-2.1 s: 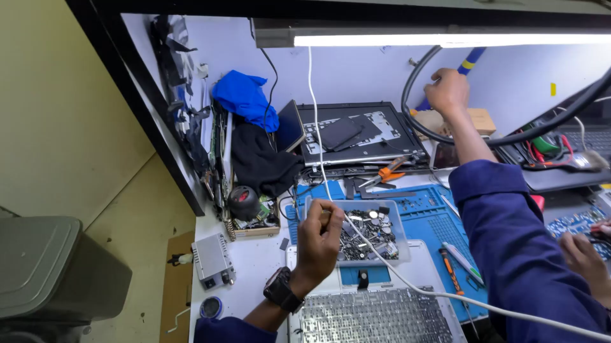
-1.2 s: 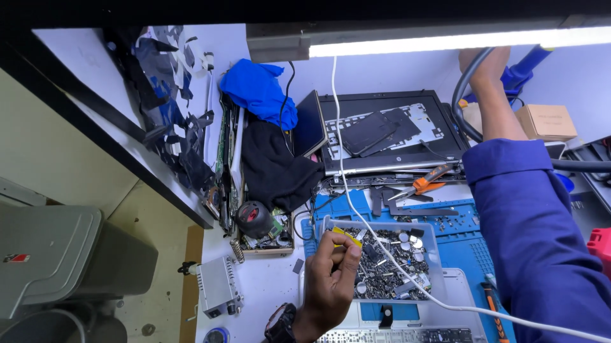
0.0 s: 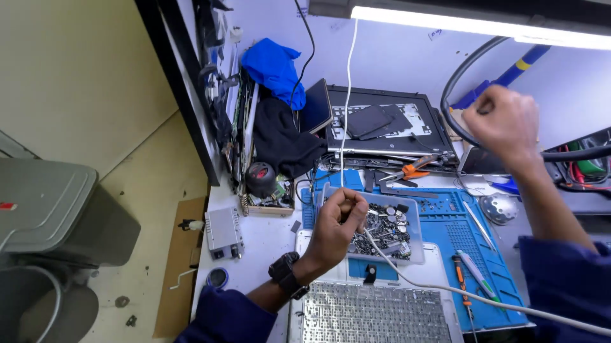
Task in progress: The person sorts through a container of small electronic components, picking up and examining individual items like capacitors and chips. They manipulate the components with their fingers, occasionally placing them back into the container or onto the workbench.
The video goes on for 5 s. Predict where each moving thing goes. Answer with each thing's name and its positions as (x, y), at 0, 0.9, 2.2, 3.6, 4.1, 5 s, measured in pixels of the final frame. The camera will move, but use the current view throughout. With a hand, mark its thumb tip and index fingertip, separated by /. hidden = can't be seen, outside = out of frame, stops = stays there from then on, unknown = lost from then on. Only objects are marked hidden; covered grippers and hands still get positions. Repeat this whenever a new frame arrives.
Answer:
small stack of metal magnets: (485, 107) (428, 299) (430, 298) (399, 312) (391, 309) (393, 311)
left hand: (366, 204)/(366, 208) (418, 272)/(414, 268) (420, 294)/(431, 286) (381, 253)/(394, 239) (383, 244)/(395, 231) (360, 209)/(367, 202)
right hand: (473, 108)/(476, 114) (424, 303)/(422, 296) (429, 304)/(423, 298) (400, 315)/(401, 313) (392, 316)/(392, 309) (364, 226)/(369, 209)

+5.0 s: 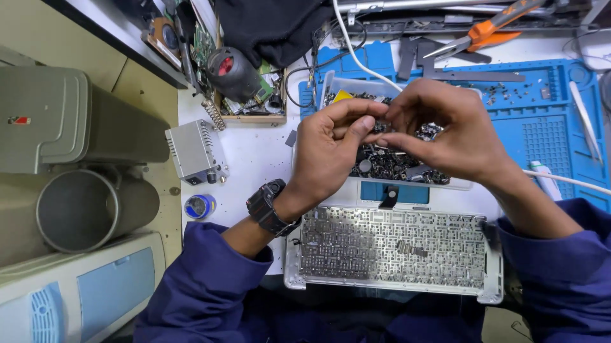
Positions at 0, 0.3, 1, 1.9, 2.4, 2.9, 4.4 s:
tiny metal component: (384, 124) (387, 126) (390, 126) (392, 131) (392, 133) (392, 134) (385, 132)
left hand: (372, 118)/(386, 106) (387, 127)/(387, 113) (387, 129)/(389, 116) (387, 130)/(388, 124) (373, 129)/(387, 110) (384, 130)/(385, 129) (372, 125)/(371, 134)
right hand: (376, 146)/(388, 118) (380, 151)/(388, 124) (390, 134)/(395, 122) (387, 141)/(402, 126) (391, 142)/(402, 124) (388, 144)/(402, 136) (391, 137)/(401, 125)

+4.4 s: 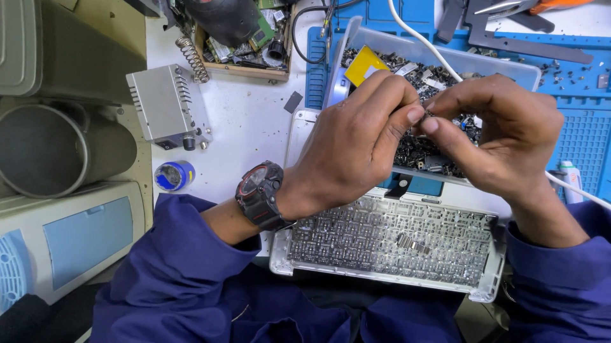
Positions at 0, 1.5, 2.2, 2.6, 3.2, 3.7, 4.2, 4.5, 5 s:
tiny metal component: (424, 114) (428, 115) (445, 109) (438, 119) (435, 116) (432, 115) (434, 121) (439, 116) (439, 118)
left hand: (414, 106)/(407, 117) (423, 117)/(424, 118) (435, 120)/(447, 89) (437, 116)/(431, 117) (426, 113)/(436, 107) (422, 110)/(425, 108) (419, 111)/(425, 116) (403, 110)/(432, 93) (433, 119)/(446, 107)
right hand: (425, 119)/(441, 106) (426, 113)/(434, 115) (450, 113)/(460, 101) (432, 116)/(444, 115) (436, 119)/(435, 108) (431, 120)/(435, 117) (429, 124)/(429, 123) (436, 121)/(434, 114) (436, 123)/(441, 109)

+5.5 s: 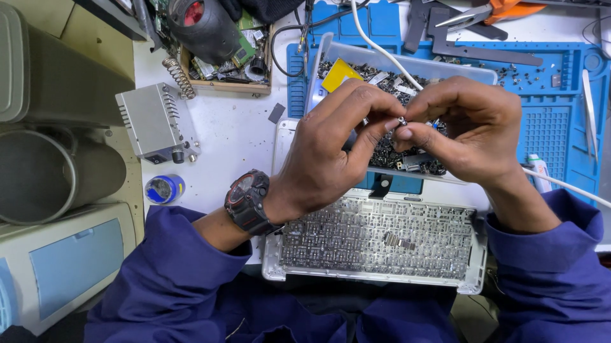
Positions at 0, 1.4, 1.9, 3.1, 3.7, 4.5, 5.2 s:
left hand: (392, 118)/(398, 115) (399, 123)/(398, 122) (403, 128)/(399, 123) (404, 126)/(401, 116) (400, 124)/(393, 118) (396, 121)/(393, 106) (388, 124)/(374, 105)
right hand: (397, 131)/(409, 114) (410, 112)/(411, 123) (410, 114)/(412, 121) (415, 123)/(425, 113) (400, 137)/(410, 120) (407, 113)/(400, 117) (400, 115)/(400, 119)

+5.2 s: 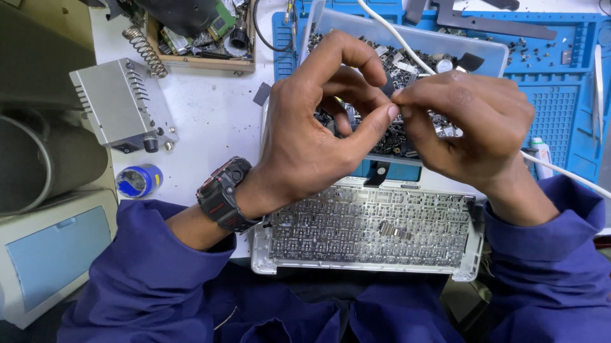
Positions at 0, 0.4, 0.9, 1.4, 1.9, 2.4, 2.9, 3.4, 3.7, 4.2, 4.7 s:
small stack of metal magnets: (395, 231) (395, 231) (390, 232) (401, 241) (446, 276) (449, 266) (451, 257) (443, 264) (448, 258) (444, 266) (440, 260)
tiny metal component: (395, 103) (390, 81) (403, 132) hidden hidden hidden hidden hidden hidden hidden hidden
left hand: (390, 107)/(375, 85) (374, 89)/(396, 77) (400, 132)/(400, 128) (445, 193)/(455, 196) (475, 300)/(486, 306) (458, 273)/(471, 272) (458, 277)/(467, 279) (457, 278)/(469, 275) (453, 274)/(466, 270) (457, 292)/(463, 277) (453, 289)/(464, 274)
right hand: (403, 96)/(402, 101) (407, 79)/(419, 93) (379, 258)/(392, 228) (417, 253)/(414, 247) (459, 299)/(472, 297) (495, 298)/(473, 292) (438, 270)/(438, 255) (439, 270)/(429, 257) (440, 291)/(435, 254) (456, 293)/(474, 294) (450, 288)/(466, 279)

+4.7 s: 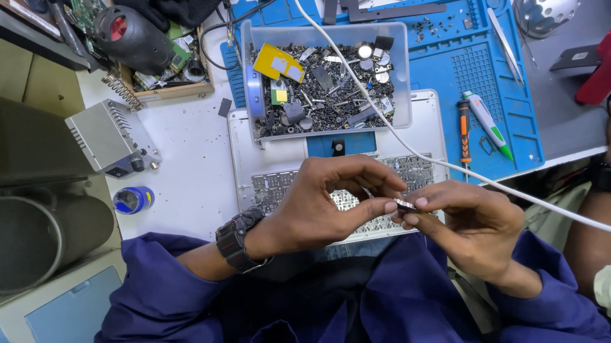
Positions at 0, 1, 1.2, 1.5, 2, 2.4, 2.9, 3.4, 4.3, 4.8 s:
small stack of metal magnets: (406, 204) (401, 197) (400, 200) (399, 202) (394, 203) (400, 194) (405, 202) (394, 209) (401, 202) (406, 198)
left hand: (399, 205)/(402, 190) (392, 196)/(392, 187) (396, 207)/(401, 189) (391, 202)/(398, 188) (385, 203)/(392, 198) (397, 199)/(399, 191) (391, 198)/(402, 192) (384, 201)/(394, 192) (403, 222)/(390, 219) (391, 209)/(404, 189)
right hand: (412, 219)/(421, 205) (396, 211)/(401, 199) (396, 208)/(402, 203) (394, 215)/(400, 207) (388, 218)/(396, 207) (397, 206)/(402, 198) (401, 215)/(412, 208) (397, 214)/(396, 199) (398, 220)/(398, 219) (417, 209)/(412, 193)

